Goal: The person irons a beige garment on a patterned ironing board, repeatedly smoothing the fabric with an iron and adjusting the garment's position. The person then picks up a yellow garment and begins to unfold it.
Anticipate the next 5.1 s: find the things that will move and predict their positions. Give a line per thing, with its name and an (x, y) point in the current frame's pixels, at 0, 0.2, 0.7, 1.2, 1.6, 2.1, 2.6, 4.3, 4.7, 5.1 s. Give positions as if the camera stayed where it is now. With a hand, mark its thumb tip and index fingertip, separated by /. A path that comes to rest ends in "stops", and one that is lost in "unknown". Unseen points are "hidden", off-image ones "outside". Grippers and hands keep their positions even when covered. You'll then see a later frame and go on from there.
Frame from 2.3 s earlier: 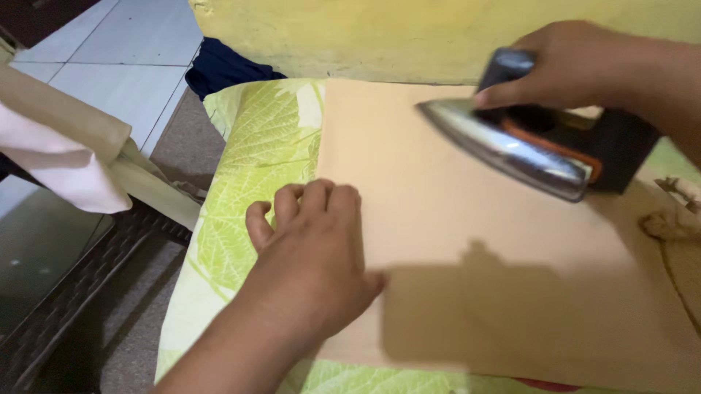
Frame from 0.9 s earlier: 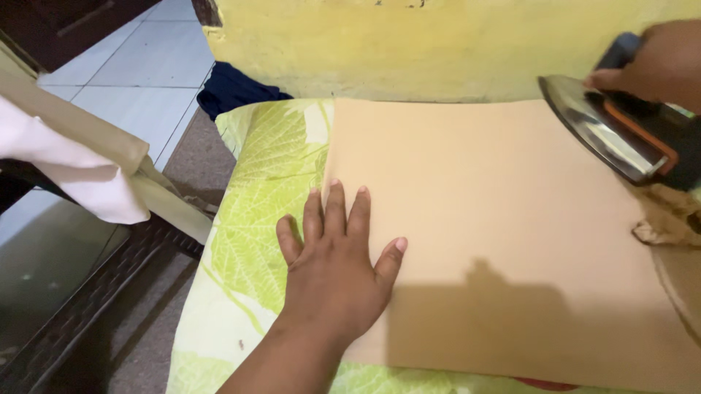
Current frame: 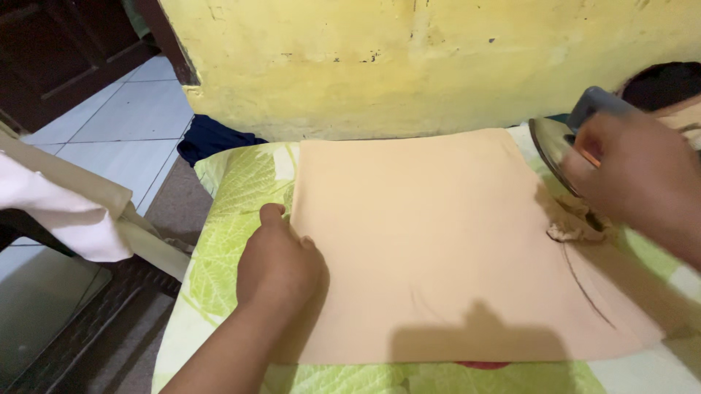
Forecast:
gray clothes iron with orange trim: (580, 142) (621, 157) stops
beige garment with a green badge: (438, 252) (433, 250) (438, 254) (433, 278) (436, 279) (437, 279) (448, 282) stops
clear spray bottle with pink label: hidden hidden hidden hidden hidden hidden hidden outside (633, 365) (681, 350)
left hand: (304, 241)/(276, 215) (300, 248)/(276, 224) (299, 257)/(282, 218) (300, 324)/(276, 285) (293, 265)/(272, 257) (296, 243)/(280, 238) (298, 348)/(279, 331) (416, 292)/(392, 262) (300, 187)/(279, 186) (292, 205)/(270, 202)
right hand: (568, 159)/(591, 154) (569, 241)/(620, 222) (583, 258)/(615, 224) (640, 322)/(661, 292) (556, 250)/(590, 231) (554, 232)/(571, 217) (618, 297)/(623, 278) outside (519, 269)/(504, 264) (593, 201)/(560, 202)

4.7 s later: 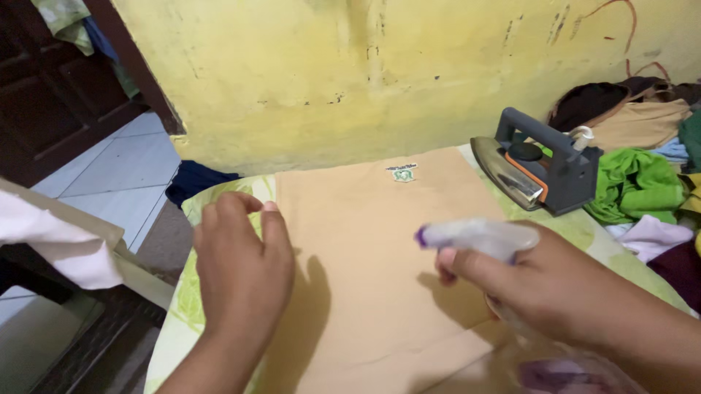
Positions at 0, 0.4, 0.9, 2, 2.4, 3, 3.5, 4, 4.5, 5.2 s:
gray clothes iron with orange trim: (535, 164) (535, 164) (535, 164) (535, 164) (535, 164) (526, 166) (540, 176) (468, 223) (437, 280) (504, 200)
clear spray bottle with pink label: (542, 323) (561, 300) (638, 316) outside (695, 317) (698, 331) hidden hidden hidden hidden
left hand: (270, 206)/(254, 208) (266, 222)/(249, 223) (282, 223)/(262, 222) (390, 215)/(367, 205) (404, 213)/(379, 203) (339, 221)/(318, 215) (303, 249)/(278, 238) (283, 314)/(255, 306) (279, 326)/(259, 315) (279, 326)/(261, 319)
right hand: (453, 257)/(447, 257) (501, 197)/(483, 201) (564, 219)/(551, 222) (695, 261)/(692, 259) (677, 283)/outside (516, 132)/(515, 108) (539, 152)/(561, 147) (445, 212)/(458, 187) (410, 276)/(434, 253) (462, 185)/(489, 163)

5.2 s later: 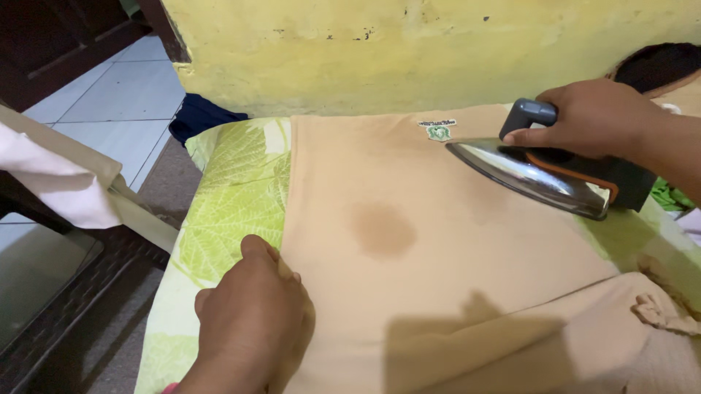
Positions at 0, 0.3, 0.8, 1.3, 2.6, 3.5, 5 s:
gray clothes iron with orange trim: (553, 166) (513, 198) (401, 232) (330, 268) (331, 202) (321, 281) (324, 128)
left hand: (292, 280)/(272, 271) (288, 294)/(258, 270) (242, 239)/(213, 228) (175, 203)/(152, 188) (124, 212)/(175, 199) (131, 198)/(189, 211) (281, 230)/(262, 201)
right hand: (506, 145)/(539, 122) (471, 185)/(491, 165) (375, 228)/(398, 191) (300, 265)/(324, 231) (296, 188)/(337, 165) (323, 290)/(330, 241) (305, 101)/(345, 91)

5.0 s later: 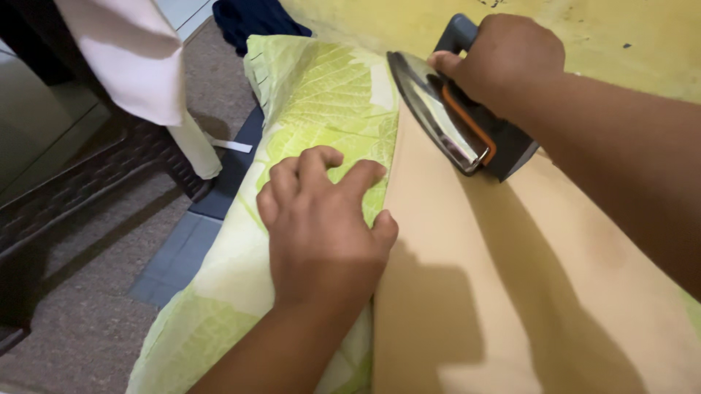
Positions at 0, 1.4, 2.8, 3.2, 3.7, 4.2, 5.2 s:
gray clothes iron with orange trim: (460, 112) (475, 259) (466, 134) (489, 165) (574, 276) (562, 211) (588, 264)
left hand: (387, 223)/(376, 176) (355, 180)/(340, 161) (388, 219)/(387, 190) (393, 221)/(383, 177) (390, 225)/(380, 179) (393, 222)/(381, 186) (394, 223)/(382, 185)
right hand: (438, 66)/(487, 76) (448, 193)/(496, 194) (454, 64)/(492, 82) (480, 91)/(519, 114) (548, 224)/(593, 220) (551, 154)/(597, 168) (554, 232)/(570, 215)

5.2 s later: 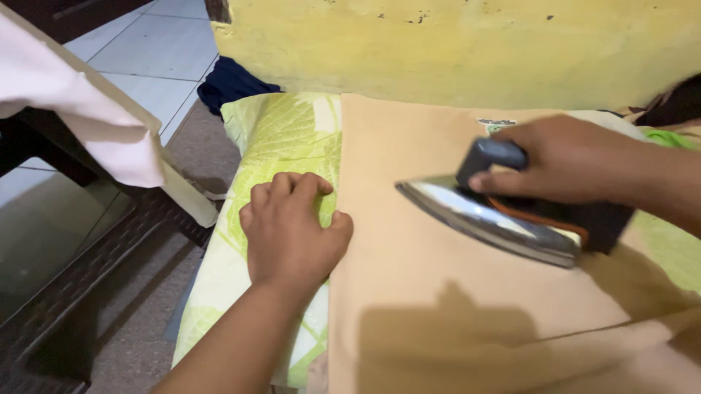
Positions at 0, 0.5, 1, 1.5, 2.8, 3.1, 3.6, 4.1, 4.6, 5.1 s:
gray clothes iron with orange trim: (515, 208) (623, 214) (585, 183) (506, 209) (578, 175) (568, 155) (604, 163) (606, 226) (582, 208) (588, 204)
left hand: (340, 219)/(324, 192) (342, 222)/(327, 194) (343, 220)/(328, 193) (330, 194)/(327, 190) (366, 196)/(319, 181) (364, 197)/(319, 183) stops
right hand: (473, 189)/(494, 172) (609, 207)/(619, 173) (550, 171)/(567, 151) (464, 200)/(472, 168) (558, 113)/(590, 143) (551, 99)/(586, 120) (595, 102)/(640, 123) (585, 160)/(634, 180) (568, 142)/(611, 160) (578, 141)/(627, 166)

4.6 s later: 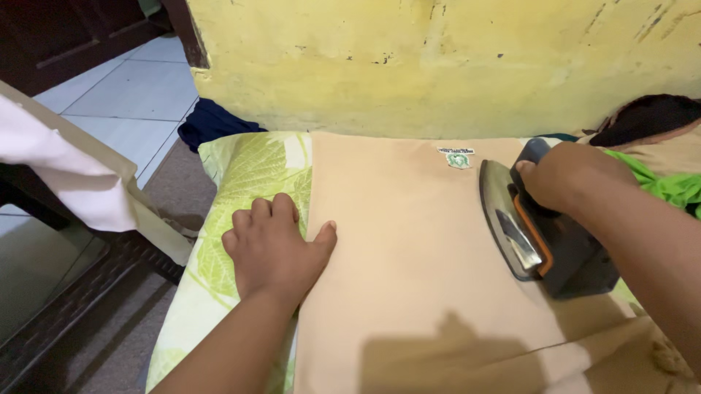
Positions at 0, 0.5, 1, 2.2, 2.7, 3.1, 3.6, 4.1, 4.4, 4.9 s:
gray clothes iron with orange trim: (542, 224) (546, 220) (552, 173) (638, 203) (638, 203) (638, 203) (638, 203) (610, 206) (623, 194) (544, 272)
beige garment with a green badge: (449, 268) (449, 268) (449, 268) (457, 278) (453, 282) (461, 296) stops
left hand: (330, 230)/(292, 222) (329, 230)/(291, 220) (327, 229)/(292, 222) (321, 239)/(309, 235) (318, 227)/(306, 207) (309, 257)/(317, 212) (313, 331)/(297, 324) (322, 234)/(298, 202) (317, 235)/(290, 210) (317, 232)/(294, 218)
right hand: (522, 164)/(563, 177) (529, 162)/(577, 183) (540, 123)/(580, 141) (555, 282)/(591, 255) (548, 253)/(553, 236) (573, 278)/(564, 269) (646, 364)/(641, 362) (601, 162)/(620, 145) (609, 141)/(641, 155) (495, 227)/(533, 214)

